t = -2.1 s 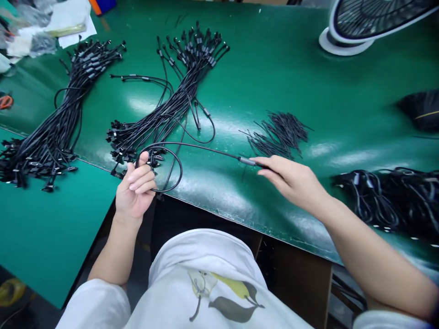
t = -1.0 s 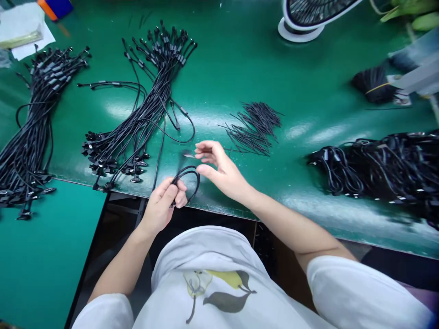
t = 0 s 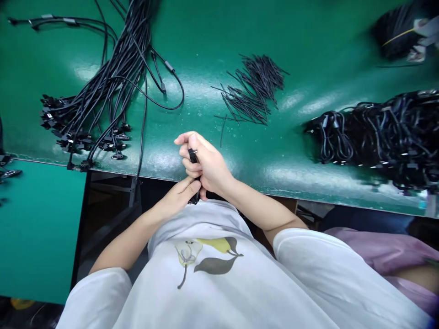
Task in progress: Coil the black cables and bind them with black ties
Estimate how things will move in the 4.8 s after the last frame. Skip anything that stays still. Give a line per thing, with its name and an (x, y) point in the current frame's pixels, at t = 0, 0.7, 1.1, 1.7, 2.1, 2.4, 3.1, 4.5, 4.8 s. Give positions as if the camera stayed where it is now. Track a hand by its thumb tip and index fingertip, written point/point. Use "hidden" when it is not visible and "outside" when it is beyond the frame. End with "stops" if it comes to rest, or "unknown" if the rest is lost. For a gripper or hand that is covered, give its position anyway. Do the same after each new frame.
black cable with connectors: (195, 175) (211, 178) (208, 168) (202, 170) (215, 161) (193, 147) (206, 138) (215, 146) (190, 130)
black twist tie: hidden hidden hidden hidden hidden hidden (275, 104) hidden (190, 132)
left hand: (202, 181)/(204, 192) (206, 175)/(216, 195) (212, 175)/(211, 183) (206, 166)/(209, 178) (219, 162)/(216, 174) (201, 149)/(198, 160) (207, 139)/(212, 149) (207, 158)/(213, 153) (191, 131)/(195, 127)
right hand: (189, 129)/(179, 142) (202, 112)/(185, 143) (214, 110)/(190, 142) (201, 116)/(197, 138) (239, 106)/(213, 117) (260, 104)/(257, 103) (275, 105)/(267, 108) (211, 149)/(211, 154) (195, 133)/(196, 139)

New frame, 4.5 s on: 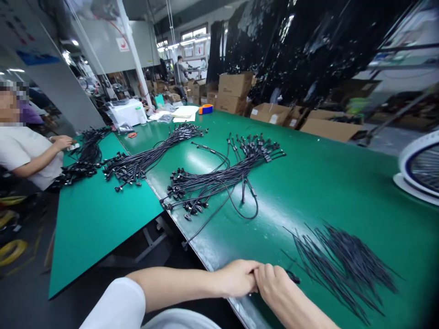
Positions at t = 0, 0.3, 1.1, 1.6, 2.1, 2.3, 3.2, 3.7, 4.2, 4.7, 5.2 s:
black cable with connectors: (274, 279) (256, 243) (269, 263) (275, 261) (269, 257) (272, 265) outside hidden hidden hidden hidden
black cable with connectors: (221, 205) (221, 205) (221, 205) (221, 205) (221, 205) (221, 205) hidden hidden (220, 197) (244, 186) (226, 148)
black twist tie: hidden (256, 245) (269, 264) (273, 266) (270, 264) (271, 273) hidden hidden hidden hidden hidden
left hand: (258, 284)/(270, 286) (258, 245)/(263, 245) (270, 287)/(266, 274) (270, 272)/(270, 260) (272, 278)/(271, 257) (264, 261)/(265, 230) unknown
right hand: (270, 279)/(267, 284) (260, 249)/(257, 255) (270, 258)/(271, 273) (280, 266)/(273, 275) (270, 267)/(265, 260) (274, 276)/(269, 278) outside unknown

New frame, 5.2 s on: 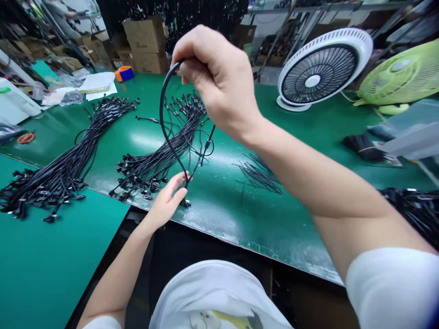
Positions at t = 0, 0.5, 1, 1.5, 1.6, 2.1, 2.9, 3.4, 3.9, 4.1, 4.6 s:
black cable with connectors: (163, 114) (205, 109) (249, 157) (242, 159) (241, 190) (213, 196) (192, 178) (212, 199) (217, 206) (219, 220) (228, 224)
left hand: (185, 189)/(188, 174) (149, 170)/(154, 165) (172, 163)/(175, 160) (160, 163)/(163, 168) (184, 182)/(188, 177) (193, 198)/(202, 208) (169, 182)/(175, 182) (209, 199)/(212, 206) (217, 211)/(215, 225) (222, 223)/(218, 238) (230, 221)/(237, 240)
right hand: (182, 62)/(173, 70) (260, 72)/(258, 67) unknown

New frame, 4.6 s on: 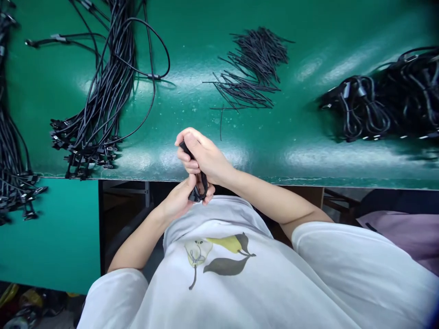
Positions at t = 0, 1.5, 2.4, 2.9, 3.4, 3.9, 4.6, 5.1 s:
black cable with connectors: (196, 174) (161, 151) (199, 177) (209, 160) (207, 138) (184, 140) (194, 143) (208, 153)
left hand: (195, 172)/(210, 186) (165, 148)/(175, 153) (201, 171)/(204, 183) (211, 169)/(213, 166) (208, 144)/(208, 153) (191, 142)/(193, 150) (198, 152)/(200, 139) (212, 163)/(204, 167)
right hand: (182, 130)/(179, 145) (182, 166)/(179, 163) (207, 173)/(209, 171) (219, 160)/(220, 159) (239, 131)/(232, 125) (229, 106)/(229, 107) (197, 161)/(194, 160) (206, 166)/(208, 162)

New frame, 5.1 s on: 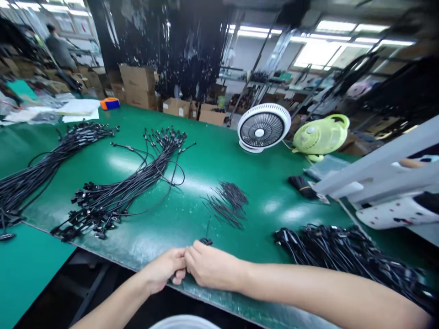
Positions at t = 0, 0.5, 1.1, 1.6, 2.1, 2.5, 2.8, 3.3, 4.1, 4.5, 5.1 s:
black cable with connectors: (195, 251) (193, 260) (193, 238) (196, 235) (192, 242) (193, 237) (194, 238) (311, 232) hidden hidden hidden
black cable with connectors: (169, 189) (169, 189) (169, 189) (169, 189) (169, 189) (169, 189) (169, 189) (169, 189) (165, 219) (140, 184) (147, 198)
black twist tie: hidden hidden (194, 236) (197, 240) (196, 245) (195, 242) (197, 240) hidden hidden hidden hidden
left hand: (198, 262)/(189, 265) (197, 260)/(198, 260) (187, 243)/(194, 253) (194, 244)/(192, 259) (195, 244)/(196, 241) (198, 235)/(199, 227) (202, 240)/(202, 233) unknown
right hand: (190, 265)/(193, 261) (200, 261)/(200, 260) (192, 231)/(198, 243) (198, 241)/(202, 253) (196, 246)/(198, 255) (189, 244)/(194, 239) (196, 244)/(201, 248) (309, 244)/(309, 232) (172, 193)/(171, 194) (151, 163)/(153, 167) (195, 268)/(190, 280)

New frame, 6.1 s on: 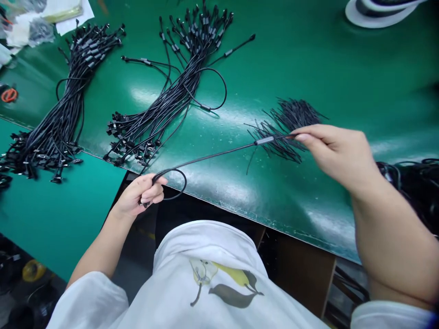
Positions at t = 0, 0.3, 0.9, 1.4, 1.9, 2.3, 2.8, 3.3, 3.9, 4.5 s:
black cable with connectors: (185, 167) (188, 154) (207, 176) (210, 179) (216, 189) (213, 190) (225, 193) (233, 190) (244, 189) (218, 177)
left hand: (154, 176)/(165, 178) (174, 161)/(178, 172) (200, 172)/(211, 187) (208, 177)/(210, 187) (222, 195)/(222, 191) (229, 199)/(227, 205) (240, 201)/(234, 203) (236, 192)/(237, 194) (243, 190)/(241, 200) (236, 179)/(233, 185)
right hand: (298, 137)/(281, 136) (241, 204)/(237, 201) (233, 150)/(225, 169) (224, 168)/(215, 168) (220, 160)/(223, 162) (217, 163)/(219, 167) (230, 162)/(232, 159) (246, 161)/(236, 176) (255, 159)/(245, 170) (315, 126)/(312, 128)

